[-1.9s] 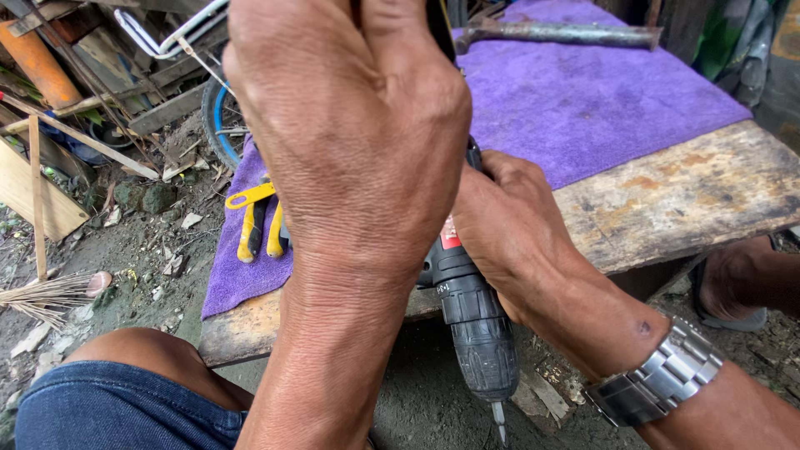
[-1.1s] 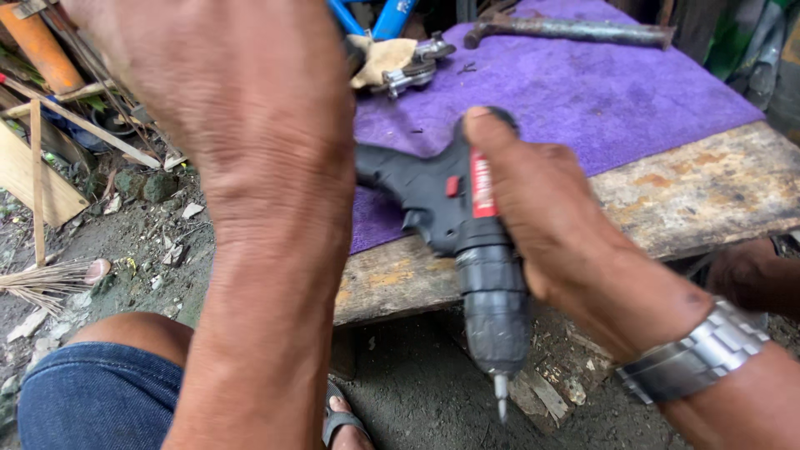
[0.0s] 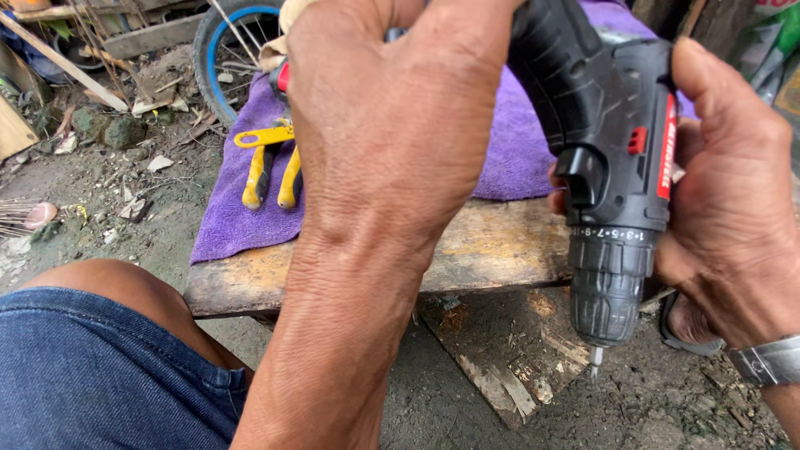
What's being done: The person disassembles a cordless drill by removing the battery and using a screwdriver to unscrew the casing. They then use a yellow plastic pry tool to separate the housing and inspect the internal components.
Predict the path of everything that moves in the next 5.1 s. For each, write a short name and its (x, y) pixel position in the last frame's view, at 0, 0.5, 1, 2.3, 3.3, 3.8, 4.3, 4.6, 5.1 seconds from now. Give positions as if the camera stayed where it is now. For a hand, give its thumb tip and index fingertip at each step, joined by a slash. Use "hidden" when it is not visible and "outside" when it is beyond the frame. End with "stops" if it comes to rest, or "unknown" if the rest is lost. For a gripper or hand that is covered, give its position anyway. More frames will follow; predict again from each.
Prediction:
black cordless drill: (606, 144) (605, 131) (559, 145) (527, 210) (506, 128) (514, 117) (504, 103) stops
black and yellow screwdriver: (402, 286) (419, 274) (432, 246) (376, 317) (301, 210) (401, 137) stops
left hand: outside/(476, 85) outside/(455, 54) (451, 0)/(436, 82) (434, 2)/(415, 148) (420, 154)/(413, 119) (384, 87)/(398, 74) (423, 30)/outside (410, 43)/(406, 2) (417, 16)/outside
right hand: (681, 50)/(585, 81) (688, 32)/(594, 71) (581, 39)/(591, 45) (447, 123)/(438, 38) (455, 139)/(459, 46) (465, 129)/(470, 49) (465, 129)/(468, 48) (461, 134)/(471, 46) (456, 140)/(464, 45)

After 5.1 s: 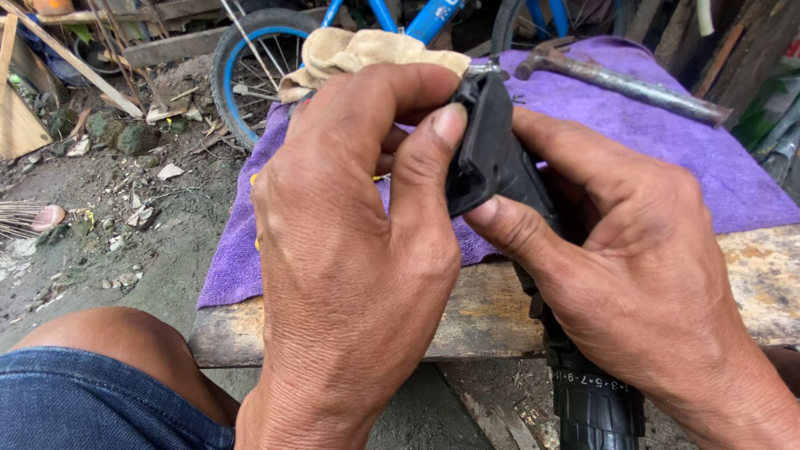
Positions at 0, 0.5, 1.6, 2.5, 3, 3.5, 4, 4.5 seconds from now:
black cordless drill: (531, 194) (527, 198) (524, 192) (544, 208) (549, 268) (560, 266) (533, 229) (512, 265)
left hand: (447, 112)/(446, 88) (437, 144)/(448, 75) (428, 134)/(434, 89) (431, 145)/(453, 118) (476, 123)/(485, 84) (471, 96)/(479, 65) (428, 163)/(434, 118) (397, 225)/(395, 177)
right hand: (476, 215)/(489, 117) (477, 213)/(480, 126) (473, 216)/(469, 120) (491, 231)/(491, 121) (518, 215)/(511, 121) (508, 203)/(505, 107) (471, 254)/(473, 126) (459, 291)/(455, 169)

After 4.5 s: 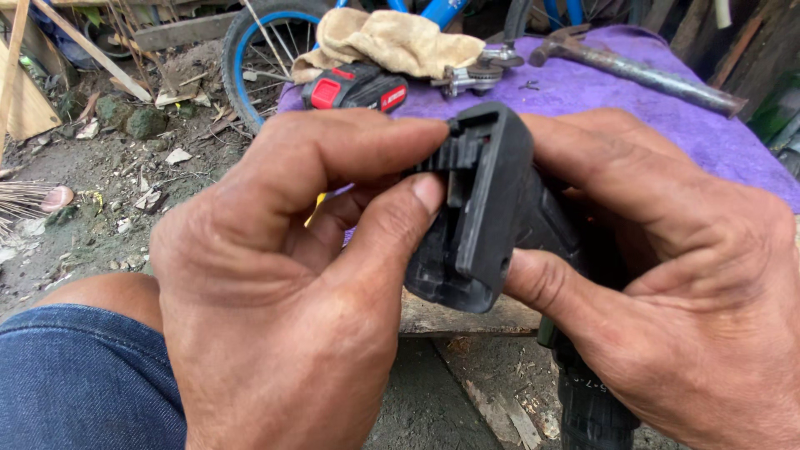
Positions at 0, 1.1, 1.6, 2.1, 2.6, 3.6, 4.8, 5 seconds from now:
black cordless drill: (538, 231) (522, 246) (517, 251) (517, 242) (524, 227) (578, 215) (652, 225) (659, 234)
left hand: (424, 190)/(424, 140) (387, 222)/(385, 168) (383, 217)/(386, 163) (385, 211)/(399, 160) (417, 178)/(411, 117) (556, 79)/(479, 103) (566, 53)/(583, 10) (589, 111)/(596, 43)
right hand: (480, 260)/(483, 135) (456, 287)/(462, 159) (456, 291)/(456, 169) (460, 282)/(463, 155) (468, 261)/(480, 132) (512, 222)/(490, 128) (680, 68)/(561, 73) (669, 83)/(574, 82)

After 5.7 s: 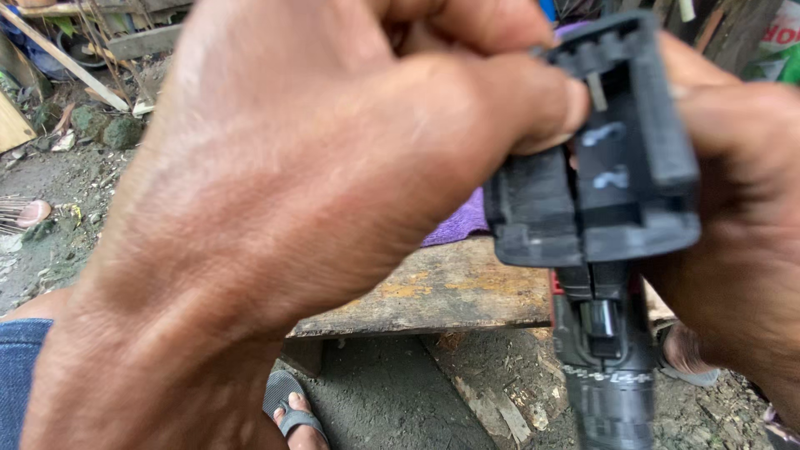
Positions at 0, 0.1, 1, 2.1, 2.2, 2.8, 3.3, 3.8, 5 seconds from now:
black cordless drill: (594, 238) (578, 236) (523, 184) (541, 202) (542, 209) (539, 207) (509, 178) (516, 187) (465, 170)
left hand: (545, 111)/(524, 83) (541, 98)/(521, 87) (410, 53)/(407, 41) outside/(434, 12) outside/(435, 7) unknown
right hand: (619, 119)/(551, 102) (574, 201)/(538, 68) (464, 147)/(434, 96) (477, 132)/(467, 32) (479, 129)/(465, 21) (457, 119)/(451, 88) (443, 133)/(430, 69) (437, 137)/(430, 39) (419, 192)/(402, 96)

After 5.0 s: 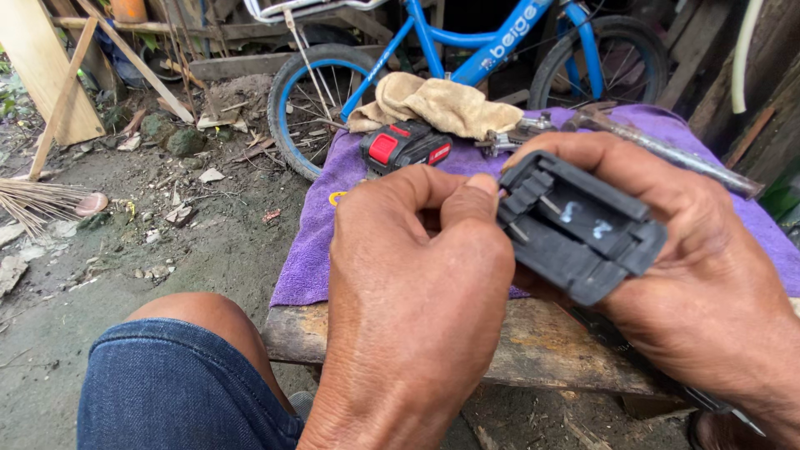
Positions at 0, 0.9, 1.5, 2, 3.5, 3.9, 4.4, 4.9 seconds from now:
black cordless drill: (575, 244) (607, 253) (652, 214) (638, 209) (613, 266) (612, 260) (603, 247) (605, 243)
left hand: (485, 173)/(496, 221) (524, 151)/(545, 179) (562, 143)/(533, 161) (533, 136)/(507, 154) (538, 109)/(515, 107) (543, 104)/(524, 95) (542, 108)/(530, 130) (544, 118)/(569, 157)
right hand: (526, 255)/(519, 170) (565, 229)/(558, 125) (560, 212)/(551, 128) (538, 222)/(536, 135) (524, 228)/(528, 132) (525, 221)/(530, 132) (559, 205)/(569, 108) (580, 192)/(574, 118)

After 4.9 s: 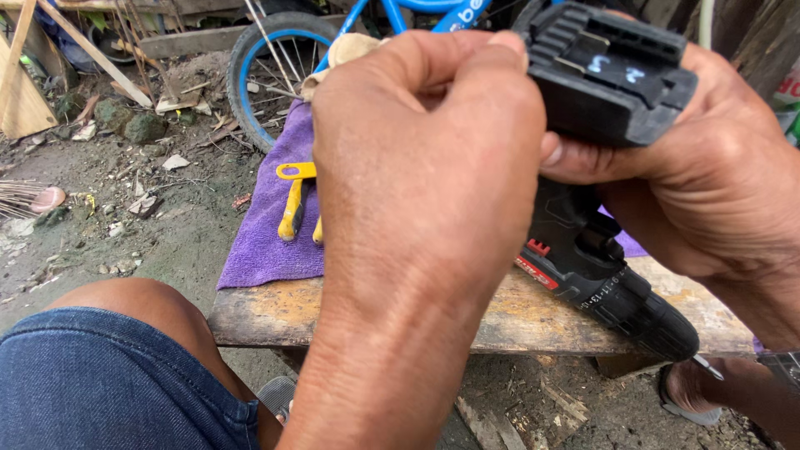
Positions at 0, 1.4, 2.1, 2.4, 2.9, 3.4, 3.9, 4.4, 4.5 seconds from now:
black cordless drill: (575, 206) (520, 140) (481, 141) (496, 147) (499, 159) (516, 153) (520, 147) (529, 155) (534, 154)
left hand: (503, 63)/(535, 109) (422, 79)/(443, 108) (392, 92)/(413, 105) (433, 85)/(444, 110) (453, 136)/(437, 141) (454, 117)/(379, 83) (419, 97)/(460, 116) (512, 112)/(462, 77) (502, 107)/(465, 69)
right hand: (549, 151)/(541, 66) (476, 206)/(482, 48) (470, 207)/(479, 58) (463, 202)/(473, 55) (449, 209)/(470, 94) (461, 189)/(489, 84) (476, 178)/(501, 79) (473, 158)/(497, 82) (473, 153)/(492, 76)

